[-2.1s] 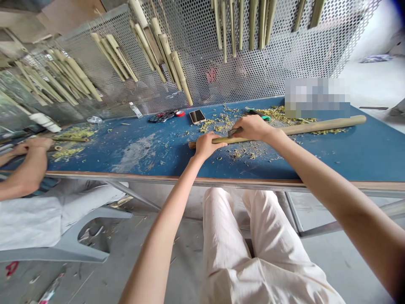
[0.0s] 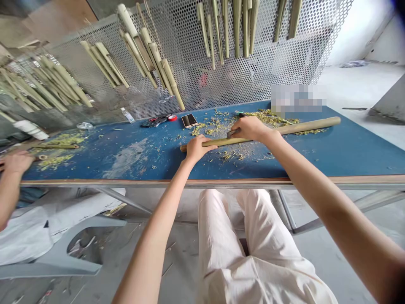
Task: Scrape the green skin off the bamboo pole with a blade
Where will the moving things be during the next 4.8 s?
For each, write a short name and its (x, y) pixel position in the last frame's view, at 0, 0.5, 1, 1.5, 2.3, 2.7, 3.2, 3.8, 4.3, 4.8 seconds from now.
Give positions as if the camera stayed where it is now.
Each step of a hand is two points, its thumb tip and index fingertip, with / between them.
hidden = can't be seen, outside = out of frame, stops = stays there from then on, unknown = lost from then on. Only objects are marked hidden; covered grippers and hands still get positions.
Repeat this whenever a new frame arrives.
long bamboo pole: (261, 135) (261, 135) (260, 135) (260, 135) (261, 135) (261, 135) (261, 135) (259, 135) (258, 135) (251, 135)
dark rectangular scraper blade: (234, 133) (233, 133) (234, 133) (227, 134) (226, 136) (231, 134) (231, 135) (242, 117) (241, 114) (280, 90)
left hand: (216, 146)/(212, 142) (216, 146)/(212, 142) (217, 147)/(212, 142) (216, 147)/(212, 142) (217, 146)/(213, 143) (217, 146)/(212, 142) (216, 147)/(212, 143) (216, 146)/(212, 142) (205, 134)/(204, 135) (271, 138)/(272, 132)
right hand: (231, 135)/(232, 135) (229, 136)/(231, 136) (232, 136)/(233, 136) (227, 136)/(227, 137) (227, 137)/(228, 138) (232, 135)/(234, 136) (231, 137)/(233, 138) (240, 114)/(239, 117) (240, 114)/(239, 116) (284, 85)/(283, 78)

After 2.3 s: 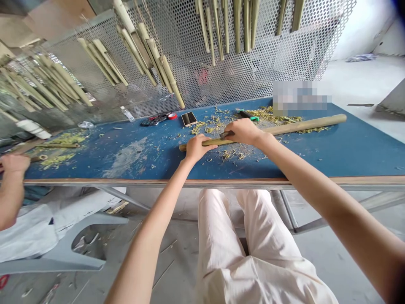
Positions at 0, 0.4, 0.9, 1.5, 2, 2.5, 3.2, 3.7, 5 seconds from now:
long bamboo pole: (262, 133) (262, 133) (262, 133) (261, 133) (259, 133) (252, 133) (249, 125) (242, 113) hidden
dark rectangular scraper blade: (227, 134) (232, 132) (231, 133) (242, 114) (241, 112) (282, 85) (335, 89) (373, 91) (331, 110)
left hand: (217, 145)/(213, 141) (217, 145)/(212, 141) (216, 145)/(212, 142) (216, 144)/(212, 141) (204, 132)/(204, 134) (272, 137)/(273, 130) (278, 118)/(284, 108) (280, 123)/(279, 123) unknown
right hand: (227, 135)/(228, 136) (232, 133)/(234, 134) (231, 136)/(233, 137) (241, 112)/(240, 114) (241, 112)/(239, 114) (287, 81)/(285, 73) unknown

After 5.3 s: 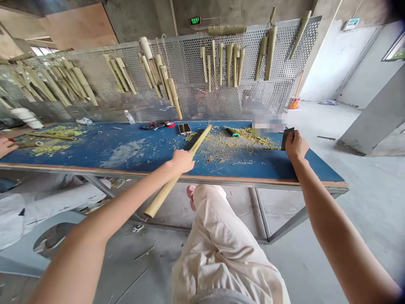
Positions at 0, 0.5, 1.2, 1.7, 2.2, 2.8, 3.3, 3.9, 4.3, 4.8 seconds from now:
long bamboo pole: (185, 160) (175, 143) (208, 147) (203, 146) (196, 147) (207, 149) (208, 151) (213, 150) stops
dark rectangular scraper blade: (287, 139) (284, 139) (260, 124) (248, 127) (247, 132) (237, 138) (238, 138) (234, 137) stops
left hand: (193, 162)/(189, 157) (184, 142)/(183, 140) (222, 148)/(209, 147) (218, 144)/(205, 149) (216, 141)/(203, 143) (220, 146)/(209, 148) (219, 148)/(212, 148) (224, 147)/(215, 146) (222, 148)/(215, 146) (222, 148)/(213, 149)
right hand: (290, 136)/(288, 138) (289, 131)/(287, 133) (258, 117)/(260, 123) (248, 122)/(250, 126) (246, 128)/(244, 130) (232, 141)/(235, 146) (236, 139)/(237, 143) (229, 142)/(232, 145) (224, 143)/(228, 145) (226, 142)/(227, 146)

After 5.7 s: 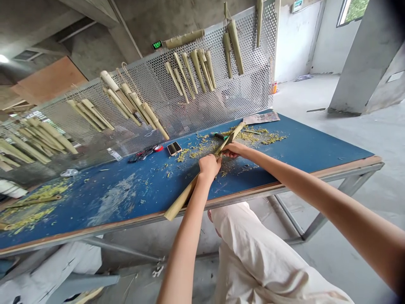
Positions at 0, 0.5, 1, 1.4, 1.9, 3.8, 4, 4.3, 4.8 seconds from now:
dark rectangular scraper blade: (228, 142) (226, 144) (226, 142) (228, 140) (228, 139) hidden (241, 131) (235, 139) (238, 138)

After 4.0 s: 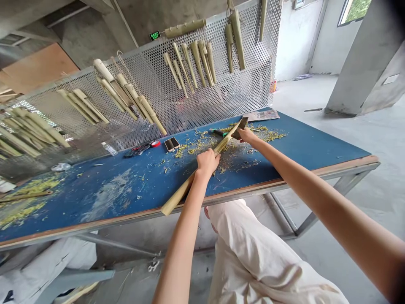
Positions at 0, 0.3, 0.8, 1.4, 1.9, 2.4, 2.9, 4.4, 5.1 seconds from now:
dark rectangular scraper blade: (240, 127) (234, 135) (237, 135) (234, 136) stops
right hand: (235, 128)/(234, 134) (231, 137)/(235, 139) (234, 136)/(234, 138) (231, 138)/(234, 144) (229, 140)/(232, 145) stops

